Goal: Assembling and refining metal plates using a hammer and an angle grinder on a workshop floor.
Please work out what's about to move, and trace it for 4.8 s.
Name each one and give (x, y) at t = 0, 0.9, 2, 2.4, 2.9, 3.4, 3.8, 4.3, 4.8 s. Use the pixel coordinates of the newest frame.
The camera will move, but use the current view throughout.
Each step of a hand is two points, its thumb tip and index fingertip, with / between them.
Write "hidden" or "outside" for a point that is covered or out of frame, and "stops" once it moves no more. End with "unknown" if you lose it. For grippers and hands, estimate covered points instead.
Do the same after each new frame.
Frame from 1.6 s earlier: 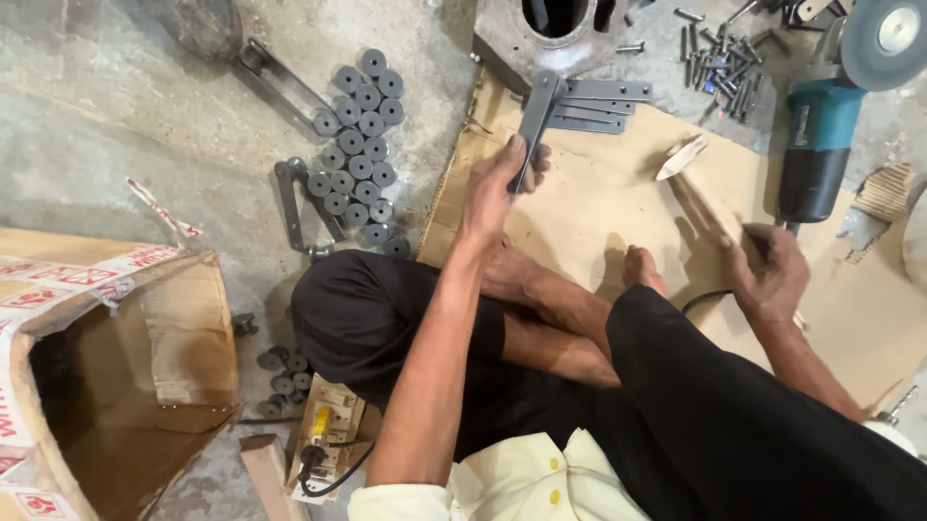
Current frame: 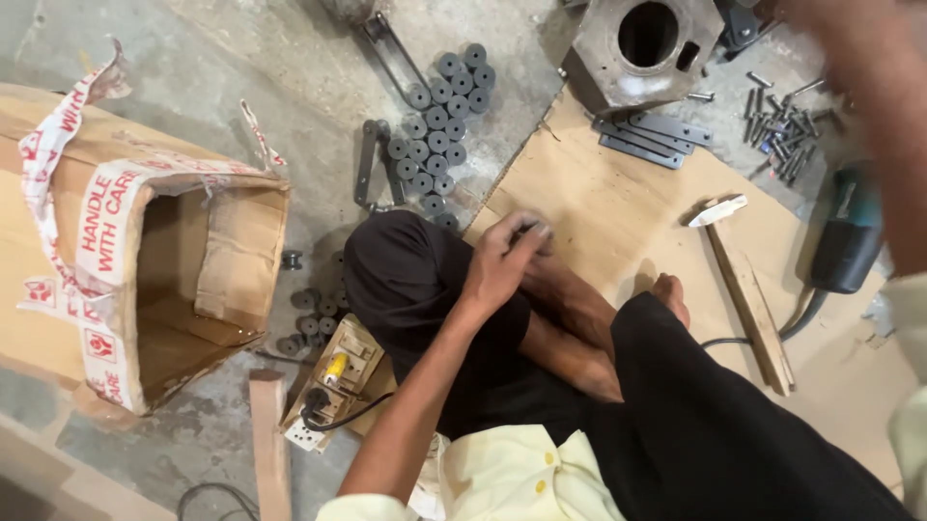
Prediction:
flat metal plate with holes: hidden hidden (645, 164) (639, 109) (646, 96) stops
small steel rivet pin: hidden hidden hidden hidden (776, 101) (674, 34) (674, 27) (676, 35) (672, 39)
left hand: (538, 229)/(540, 232) (580, 237)/(583, 243) (649, 178)/(657, 167) (629, 95)/(637, 119) (638, 85)/(649, 115) (645, 93)/(645, 120) (647, 90)/(646, 117) (644, 93)/(643, 120) (644, 93)/(643, 128)

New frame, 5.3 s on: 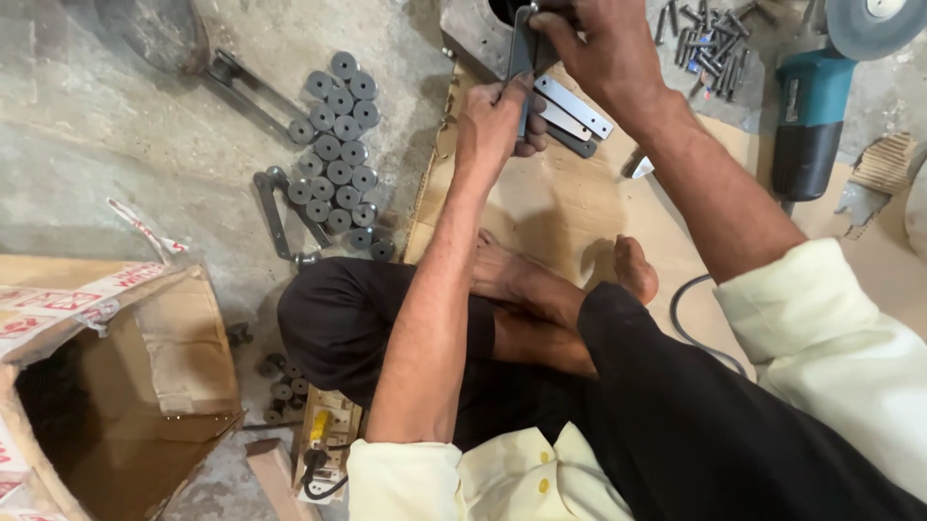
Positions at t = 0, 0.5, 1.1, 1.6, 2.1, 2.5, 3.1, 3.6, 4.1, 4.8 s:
wooden-handled hammer: (639, 166) (686, 210) (596, 54) (604, 42) (641, 61) (607, 46) (801, 44) (770, 28) (769, 33) (665, 143)
flat metal plate with holes: (521, 72) (520, 65) (520, 66) (522, 64) (520, 61) (520, 60) (517, 69) (515, 77) (520, 65) (529, 42)
small steel rivet pin: (532, 7) (532, 4) (530, 8) (529, 4) outside (528, 1) (524, 16) (521, 25) (526, 18) outside
left hand: (524, 70)/(537, 105) (524, 70)/(538, 103) (522, 69)/(536, 105) (524, 71)/(539, 110) (521, 68)/(536, 110) (522, 67)/(538, 110) (521, 68)/(535, 112) (515, 71)/(530, 114) (518, 71)/(533, 114) (532, 72)/(552, 93)
right hand: (542, 24)/(549, 6) (681, 222)/(717, 206) (622, 108)/(640, 37) (608, 99)/(636, 12) (631, 91)/(664, 2) (629, 78)/outside (724, 67)/(727, 63) (717, 88)/(718, 80) (724, 82)/(739, 64) (672, 188)/(689, 169)

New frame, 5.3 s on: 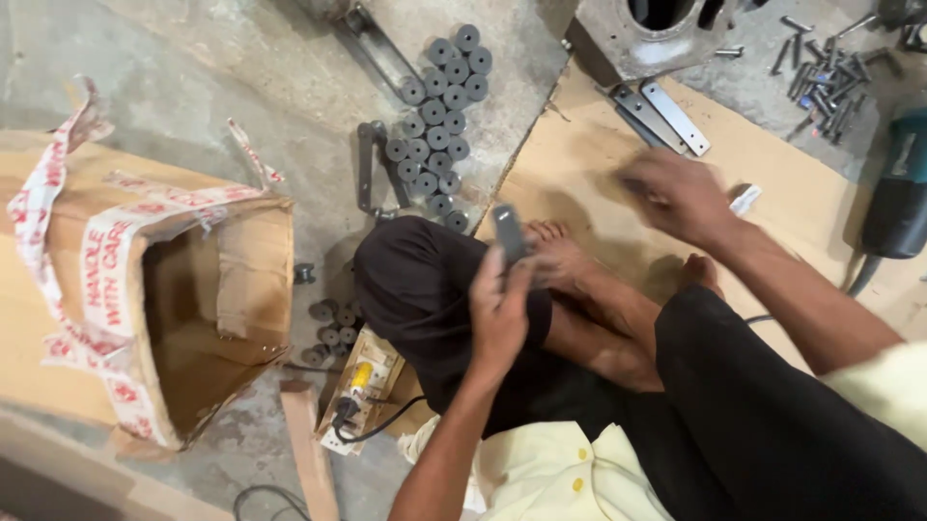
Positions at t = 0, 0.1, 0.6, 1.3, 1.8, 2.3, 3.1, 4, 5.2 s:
flat metal plate with holes: (511, 249) (471, 272) (460, 285) (548, 220) (575, 207) (592, 200) (639, 93) stops
flat metal plate with holes: (675, 117) (675, 117) (675, 117) (675, 117) (675, 117) (675, 117) (675, 117) (683, 110) (711, 127)
small steel rivet pin: (504, 216) (465, 244) (462, 243) (573, 184) (594, 167) (613, 156) (667, 55) stops
round grey metal roller: hidden hidden hidden (602, 180) (605, 168) (623, 157) (666, 58) stops
left hand: (527, 258)/(535, 238) (483, 279)/(497, 263) (435, 272)/(474, 299) (534, 192)/(556, 242) (559, 179)/(577, 231) (580, 175)/(602, 222) (633, 96)/(640, 127) stops
right hand: (634, 200)/(621, 179) (547, 208)/(516, 191) (484, 217)/(467, 206) (622, 188)/(603, 160) (617, 183)/(612, 145) (633, 175)/(632, 138) (799, 85)/(809, 68) (697, 136)/(701, 116) (716, 134)/(713, 126)

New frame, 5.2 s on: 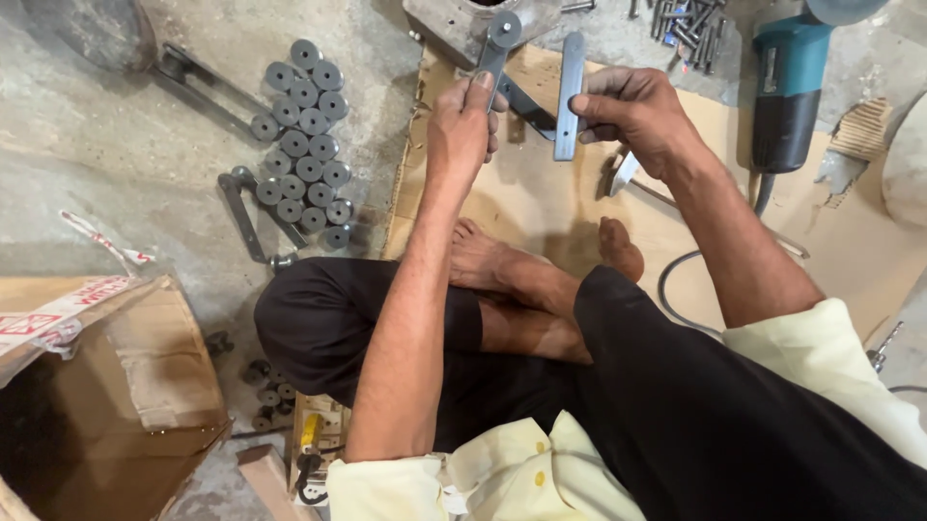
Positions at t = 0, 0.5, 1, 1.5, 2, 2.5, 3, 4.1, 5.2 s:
wooden-handled hammer: (659, 195) (659, 195) (659, 195) (659, 195) (659, 195) (659, 195) (659, 195) (652, 179) (539, 62)
flat metal plate with holes: (569, 97) (568, 95) (553, 90) (529, 78) (535, 73) (499, 87) (497, 72) (491, 71) (495, 63)
left hand: (485, 76)/(501, 107) (485, 74)/(500, 104) (489, 75)/(500, 102) (487, 76)/(495, 94) (486, 81)/(499, 101) (481, 87)/(491, 93) (498, 87)/(510, 113) (497, 83)/(503, 129) (500, 83)/(501, 134)
right hand: (579, 101)/(575, 93) (621, 38)/(538, 76) (566, 61)/(538, 73) (525, 55)/(530, 70) (528, 50)/(536, 58) (497, 58)/(505, 88) (501, 53)/(513, 88) (649, 185)/(666, 173) (524, 51)/(517, 7)

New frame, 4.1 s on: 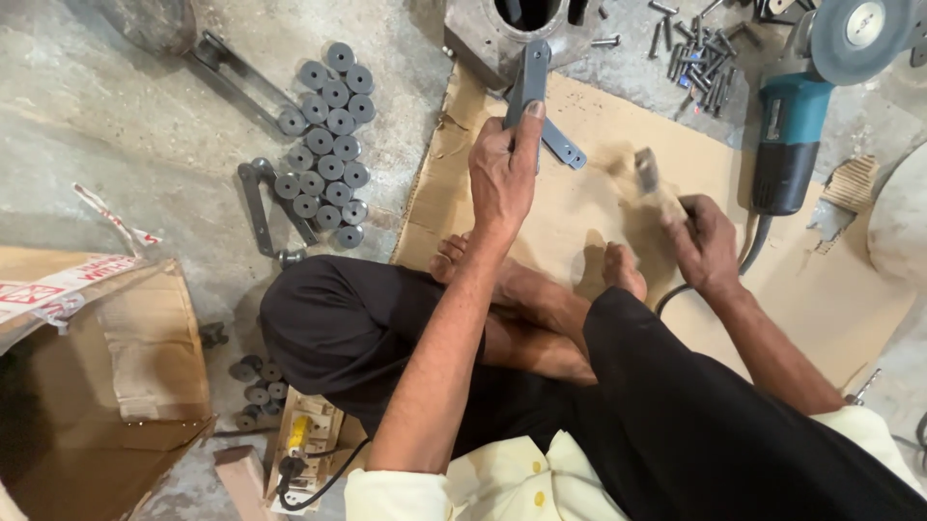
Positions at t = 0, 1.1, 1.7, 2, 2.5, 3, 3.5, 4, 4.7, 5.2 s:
wooden-handled hammer: (672, 214) (605, 94) (635, 97) (733, 61) (744, 99) (633, 102) (712, 108) (792, 106) (686, 223) (712, 266)
flat metal plate with holes: (516, 104) (515, 100) (514, 101) (518, 101) (517, 100) (520, 103) (517, 97) (520, 98) (513, 102) (494, 94)
flat metal plate with holes: (532, 95) (538, 89) (538, 93) (539, 95) (540, 94) (541, 100) (542, 90) (539, 92) (529, 84) (508, 115)
small steel rivet pin: (539, 54) (547, 50) (549, 55) (553, 58) (555, 58) (556, 63) (556, 53) (555, 57) (547, 39) (527, 61)
left hand: (538, 108)/(534, 152) (542, 109)/(532, 157) (544, 114)/(536, 153) (545, 112)/(537, 138) (545, 112)/(540, 139) (541, 117)/(537, 131) (542, 114)/(537, 136) (540, 109)/(537, 130) (538, 104)/(532, 135) (486, 104)/(494, 120)
right hand: (665, 219)/(682, 209) (564, 80)/(563, 37) (589, 75)/(594, 23) (671, 78)/(697, 23) (676, 99)/(695, 84) (622, 89)/(649, 70) (633, 87)/(669, 71) (655, 76)/(693, 53) (671, 206)/(690, 188) (760, 175)/(784, 163)

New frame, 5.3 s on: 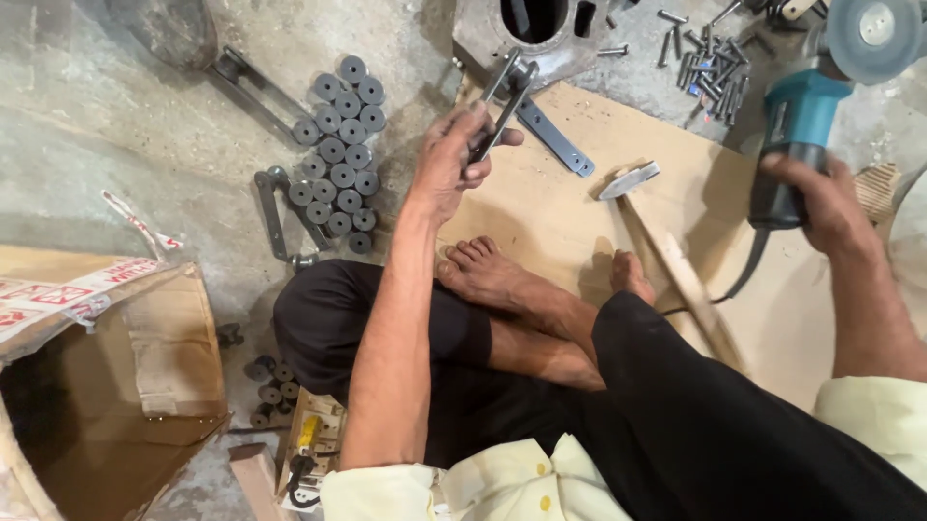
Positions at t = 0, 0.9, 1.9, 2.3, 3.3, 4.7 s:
teal angle grinder: (807, 110) (734, 176) (675, 122) (675, 118) (683, 122) (663, 129)
flat metal plate with holes: (490, 95) (520, 89) (512, 91) (509, 87) (517, 89) (509, 88)
flat metal plate with holes: (504, 116) (530, 90) (519, 99) (515, 93) (524, 96) (515, 94)
small steel rivet pin: (519, 64) (557, 64) hidden hidden hidden hidden
round grey metal roller: (520, 74) (553, 65) hidden hidden hidden hidden
left hand: (478, 106)/(485, 129) (500, 108)/(499, 116) (493, 100)/(497, 110) stops
right hand: (787, 157)/(782, 153) (771, 184)/(703, 168) (642, 167)/(711, 120) (638, 164)/(707, 109) (645, 167)/(712, 119) (638, 170)/(701, 114)

